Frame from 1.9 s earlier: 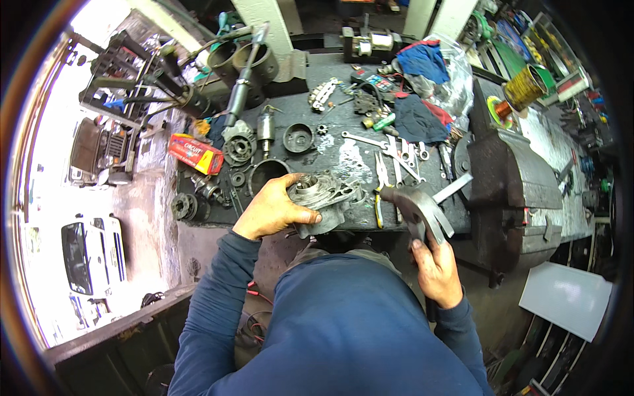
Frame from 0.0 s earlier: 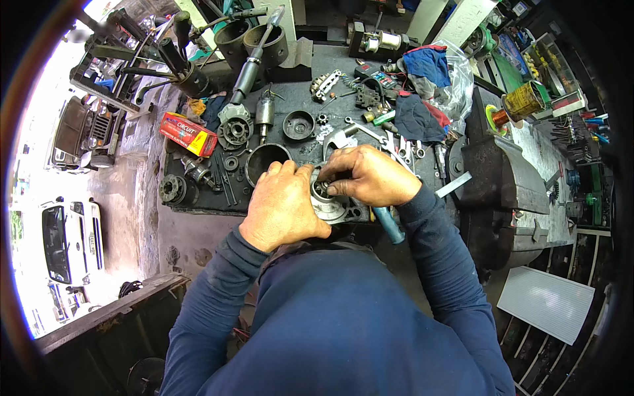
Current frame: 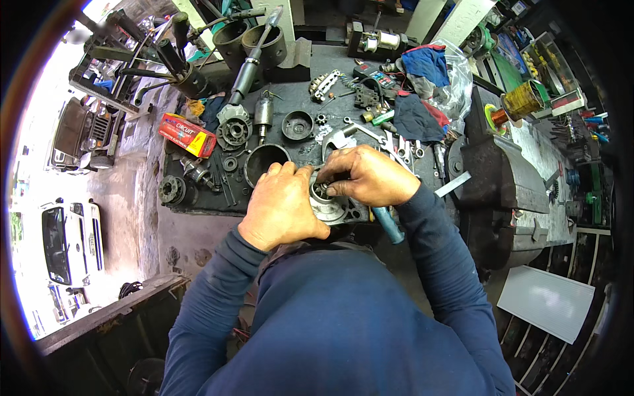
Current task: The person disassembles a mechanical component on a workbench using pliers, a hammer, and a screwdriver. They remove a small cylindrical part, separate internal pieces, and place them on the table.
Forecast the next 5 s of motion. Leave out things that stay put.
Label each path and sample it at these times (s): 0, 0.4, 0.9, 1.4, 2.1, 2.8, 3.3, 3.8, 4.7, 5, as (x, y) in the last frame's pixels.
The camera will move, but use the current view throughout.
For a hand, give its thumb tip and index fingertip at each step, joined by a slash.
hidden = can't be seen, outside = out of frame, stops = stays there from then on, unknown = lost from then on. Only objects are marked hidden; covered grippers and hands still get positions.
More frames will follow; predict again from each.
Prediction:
silver starter motor housing: (325, 198) (319, 190) (255, 155) (268, 162) (265, 165) (265, 164) (261, 156) (258, 160) (262, 162) (264, 162)
left hand: (320, 224)/(304, 173) (316, 212)/(302, 167) (266, 179)/(229, 132) (289, 185)/(241, 151) (260, 169)/(256, 155) (250, 174)/(256, 153) (252, 170)/(244, 151) (242, 171)/(239, 154) (263, 185)/(255, 153) (275, 187)/(263, 157)
right hand: (331, 194)/(321, 180) (348, 161)/(340, 149) (361, 185)/(356, 177) (336, 193)/(334, 184) (290, 176)/(289, 158) (287, 175)/(286, 160) (256, 175)/(264, 158) (256, 177)/(259, 156) (272, 178)/(274, 160) (282, 177)/(278, 161)

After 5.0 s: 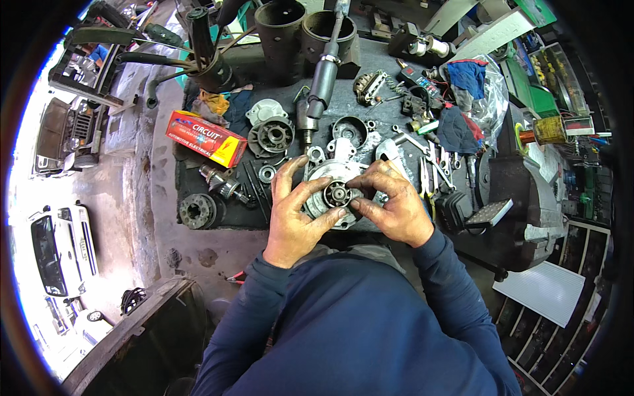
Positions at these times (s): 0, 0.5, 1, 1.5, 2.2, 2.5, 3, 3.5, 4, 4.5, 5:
left hand: (342, 215)/(327, 180) (342, 221)/(329, 187) (342, 220)/(327, 183) (336, 210)/(328, 180) (327, 209)/(316, 178) (322, 209)/(308, 179) (339, 234)/(330, 212) (434, 270)/(445, 256) (515, 289)/(524, 278) (538, 257)/(544, 248) (530, 238)/(535, 228)
right hand: (354, 206)/(350, 187) (417, 220)/(418, 212) (408, 232)/(413, 225) (406, 241)/(411, 233) (411, 252)/(413, 244) (424, 246)/(425, 238) (432, 253)/(431, 242) (458, 291)/(461, 285) (500, 292)/(501, 287) (552, 232)/(553, 228) (588, 172)/(590, 168)

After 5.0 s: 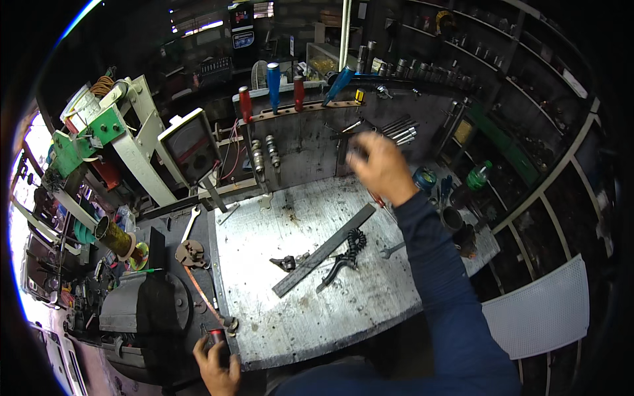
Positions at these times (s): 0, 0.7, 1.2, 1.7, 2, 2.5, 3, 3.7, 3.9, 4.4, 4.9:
claw hammer with blue handle: (118, 327) (118, 327) (118, 327) (118, 327) (118, 327) (118, 327) (118, 327) (108, 317) (82, 329) (72, 342) (59, 332)
large blue-handled screwdriver: (337, 87) (228, 360) outside outside (89, 386) (91, 325) (80, 324) (84, 287) (97, 275) (124, 278) (132, 277)
left hand: (232, 358)/(222, 344) outside outside outside (91, 382)/(93, 380) (81, 328)/(78, 329) (81, 330)/(80, 324) (40, 302)/(44, 289) (37, 293)/(47, 287) (44, 295)/(56, 297) (46, 297)/(57, 297)
right hand: (348, 155)/(356, 139) (342, 107)/(337, 84) outside (121, 390)/(119, 381) (88, 334)/(89, 326) (87, 315)/(91, 309) (91, 320)/(96, 314) (103, 319)/(111, 319) (79, 325)/(84, 320) (69, 337)/(72, 335) (55, 324)/(58, 320)

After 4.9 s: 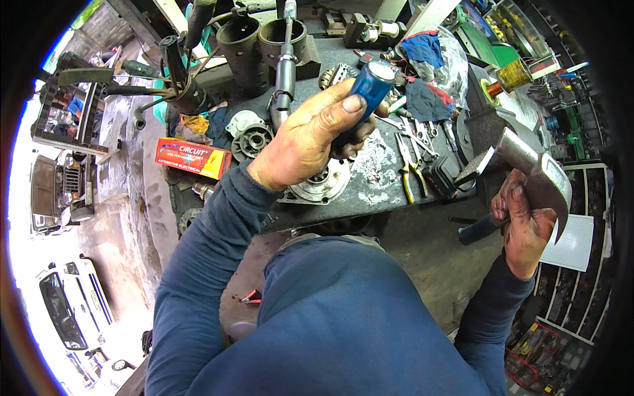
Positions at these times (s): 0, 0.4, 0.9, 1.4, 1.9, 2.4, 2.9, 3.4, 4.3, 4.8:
claw hammer with blue handle: (507, 203) (505, 198) (529, 147) (520, 104) (513, 168) (412, 171) (405, 168) (416, 180) (416, 138) (416, 138)
large blue-handled screwdriver: (364, 102) (365, 99) (377, 107) (374, 99) (193, 74) (265, 173) (279, 168) (255, 219) (497, 91) (446, 126)
left hand: (358, 98)/(380, 106) (356, 80)/(375, 118) (404, 143)/(377, 142) (393, 132)/(368, 132) (284, 104)/(287, 86) (298, 189)/(283, 170) (302, 189)/(282, 168) (303, 226)/(279, 199) (398, 227)/(392, 188) (268, 217)/(288, 218)
right hand: (513, 187)/(509, 171) (508, 183)/(501, 168) (530, 113)/(514, 86) (469, 50)/(468, 33) (506, 129)/(489, 133) (348, 166)/(348, 150) (333, 164)/(329, 146) (404, 177)/(405, 158) (489, 98)/(487, 84) (468, 85)/(463, 67)

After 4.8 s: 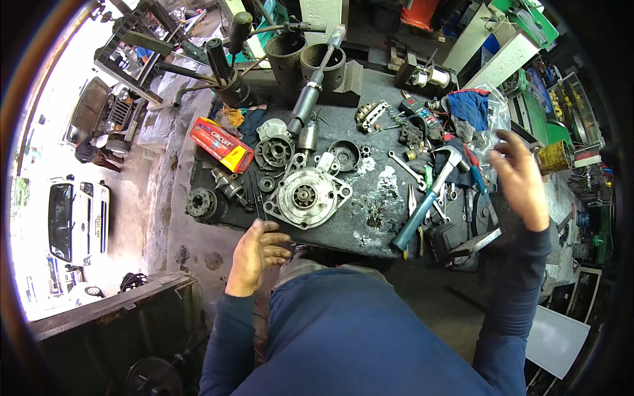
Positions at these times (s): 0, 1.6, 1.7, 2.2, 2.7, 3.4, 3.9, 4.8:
silver starter motor housing: (307, 196) (324, 201) (325, 203) (320, 200) stops
small metal fork lever: hidden (290, 177) (290, 177) (290, 177) (292, 177) (295, 176) (289, 160) (213, 231)
left hand: (258, 220)/(280, 228) (299, 236)/(289, 216) (293, 233)/(287, 215) (304, 227)/(277, 190) (299, 214)/(283, 177) (289, 183)/(293, 177) (288, 166)/(292, 158) (214, 243)/(208, 235)
right hand: (495, 156)/(497, 135) (351, 214)/(360, 179) (350, 221)/(362, 188) (378, 240)/(382, 233) (377, 257)/(381, 249) (369, 258)/(375, 251) (363, 265)/(369, 258) (278, 247)/(282, 239)

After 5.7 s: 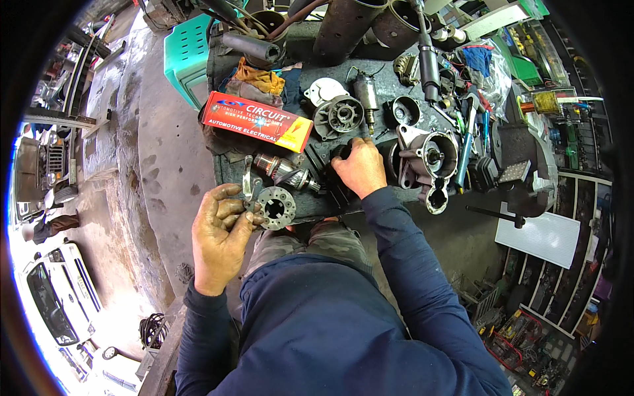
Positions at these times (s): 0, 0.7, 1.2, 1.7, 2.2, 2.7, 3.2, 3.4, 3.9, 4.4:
small metal fork lever: (250, 188) (241, 185) (344, 209) (352, 217) (328, 223) (320, 223) (319, 222) (319, 223) (321, 223) (313, 232)
small dark pivot piece: hidden (296, 158) (348, 233) hidden hidden hidden hidden hidden hidden hidden
long black through bolt: (328, 172) (328, 172) (328, 172) (328, 172) (328, 172) (322, 169) (338, 164) (358, 172) (367, 170) (367, 170)
left hand: (247, 215)/(236, 186) (238, 207)/(227, 181) (334, 234)/(327, 212) (346, 235)/(341, 222) (321, 236)/(319, 227) (314, 241)/(311, 232) (314, 240)/(310, 230) (313, 241)/(309, 233) (314, 241)/(310, 233) (308, 248)/(303, 240)
right hand: (336, 158)/(352, 146) (309, 162)/(307, 154) (354, 237)/(349, 227) (354, 235)/(348, 226) (352, 206)/(350, 197) (335, 193)/(340, 185) (351, 190)/(352, 182) (366, 203)/(365, 193) (355, 204)/(352, 192) (324, 201)/(325, 184)

